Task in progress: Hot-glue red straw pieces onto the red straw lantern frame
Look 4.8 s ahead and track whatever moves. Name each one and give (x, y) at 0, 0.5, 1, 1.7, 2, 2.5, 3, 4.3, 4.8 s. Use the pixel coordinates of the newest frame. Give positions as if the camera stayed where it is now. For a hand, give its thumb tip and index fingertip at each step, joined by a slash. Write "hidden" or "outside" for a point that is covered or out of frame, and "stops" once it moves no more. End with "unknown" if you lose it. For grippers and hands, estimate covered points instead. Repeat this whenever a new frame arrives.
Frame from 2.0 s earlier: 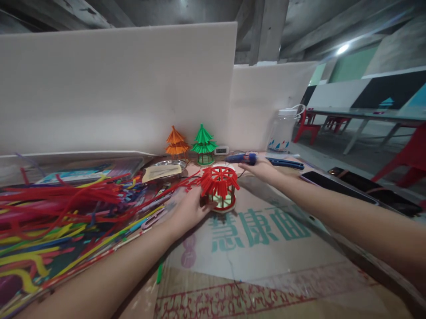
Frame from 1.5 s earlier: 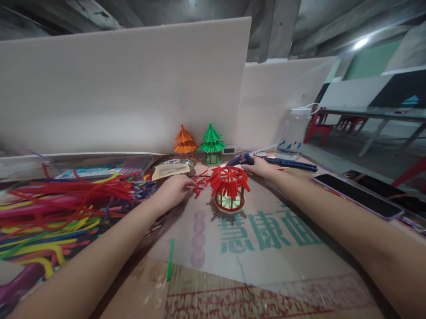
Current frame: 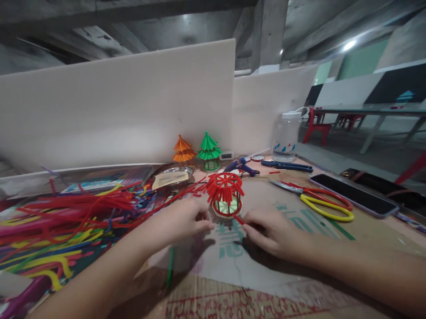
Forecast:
red straw lantern frame: (225, 194) (227, 194) (224, 193) (225, 193) (223, 193) (222, 193) (215, 185) (223, 194) (223, 194)
short red straw piece: (239, 220) (236, 215) (245, 202) (238, 207) hidden hidden hidden hidden hidden
left hand: (211, 224)/(211, 230) (223, 209)/(222, 195) (221, 207)/(223, 197) (217, 210)/(224, 198) (218, 208)/(223, 199) (217, 204)/(217, 196) (214, 198)/(210, 191) (216, 206)/(218, 195) (217, 207)/(219, 197)
right hand: (243, 227)/(246, 237) (240, 224)/(243, 233) (247, 209)/(247, 220) (241, 211)/(244, 221) (242, 210)/(246, 220) (249, 199)/(246, 197) (291, 199)/(294, 200) (236, 208)/(229, 189) (235, 204)/(228, 193)

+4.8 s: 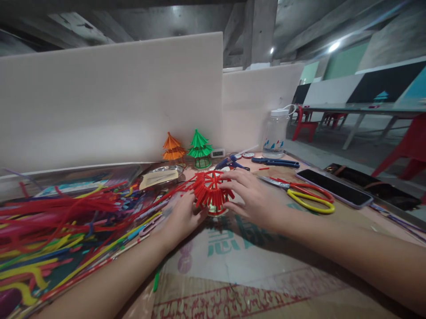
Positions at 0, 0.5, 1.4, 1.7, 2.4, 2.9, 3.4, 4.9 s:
red straw lantern frame: (212, 192) (213, 193) (206, 186) (208, 189) (210, 190) (211, 191) (210, 190) (213, 193)
left hand: (207, 206)/(209, 195) (207, 205)/(209, 196) (204, 197)/(203, 189) (204, 199)/(203, 194) (206, 202)/(206, 195) (206, 203)/(207, 194) (204, 203)/(205, 193) (201, 201)/(204, 193)
right hand: (224, 202)/(216, 190) (225, 201)/(217, 178) (226, 182)/(217, 172) (233, 186)/(229, 184) (220, 199)/(213, 181) (227, 196)/(218, 185) (232, 178)/(233, 190) (240, 177)/(237, 175)

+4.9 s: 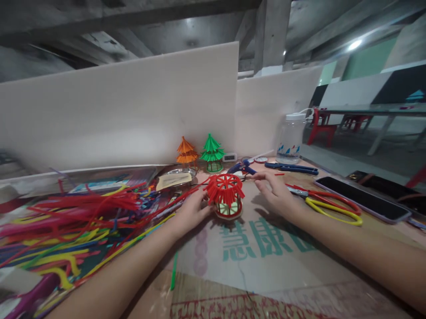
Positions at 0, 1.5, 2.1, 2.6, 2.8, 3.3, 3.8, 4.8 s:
red straw lantern frame: (226, 196) (230, 186) (229, 187) (229, 187) (229, 187) (229, 187) (229, 187) (225, 195)
left hand: (214, 203)/(217, 195) (190, 193)/(196, 189) (206, 201)/(207, 200) (190, 193)/(194, 187) (185, 192)/(191, 191) (192, 192)/(193, 195) (194, 191)/(198, 189) (221, 208)/(221, 194)
right hand: (254, 181)/(250, 178) (244, 193)/(239, 194) (268, 178)/(267, 180) (269, 179)/(268, 183) (258, 189)/(257, 192) (253, 195)/(252, 198) (243, 197)/(243, 197) (244, 205)/(239, 185)

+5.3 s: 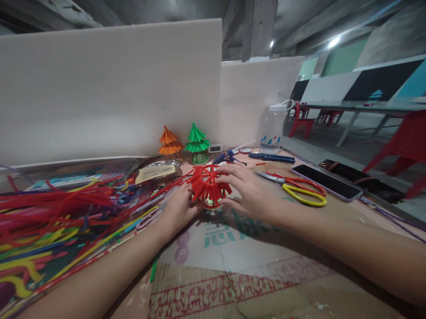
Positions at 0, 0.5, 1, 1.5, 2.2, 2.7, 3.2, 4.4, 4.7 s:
left hand: (204, 201)/(204, 187) (204, 200)/(205, 190) (205, 200)/(205, 189) (205, 197)/(203, 188) (177, 182)/(180, 178) (171, 178)/(160, 181) (175, 177)/(172, 184) (176, 184)/(182, 185) (187, 193)/(193, 195)
right hand: (220, 198)/(215, 184) (221, 198)/(214, 183) (226, 195)/(219, 188) (234, 175)/(235, 169) (236, 170)/(238, 169) (236, 171)/(238, 171) (236, 172)/(237, 171) (235, 175)/(234, 173) (235, 175)/(235, 176)

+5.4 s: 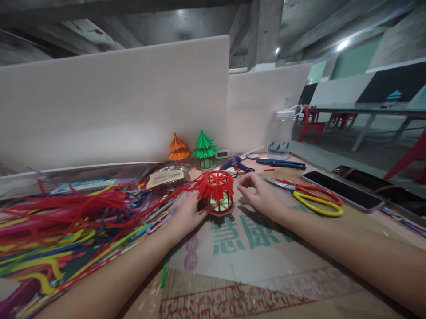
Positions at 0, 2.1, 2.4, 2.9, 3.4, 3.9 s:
red straw lantern frame: (217, 191) (207, 184) stops
blue hot glue gun: (234, 162) hidden (258, 197) stops
left hand: (212, 204)/(213, 195) (202, 200)/(200, 194) stops

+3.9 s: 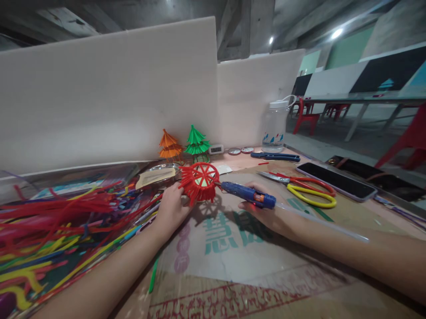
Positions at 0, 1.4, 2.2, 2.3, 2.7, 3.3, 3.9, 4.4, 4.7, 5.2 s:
blue hot glue gun: (247, 193) hidden (246, 195) (246, 195) (247, 195) (245, 196) (244, 147) (230, 158) (231, 157) (227, 158)
left hand: (193, 198)/(193, 190) (194, 197)/(194, 191) (195, 197)/(194, 192) (195, 198)/(194, 192) (194, 197)/(194, 192) (194, 197)/(193, 194) (203, 200)/(203, 194) (181, 185)/(185, 185) (171, 169)/(173, 168) (189, 180)/(191, 182)

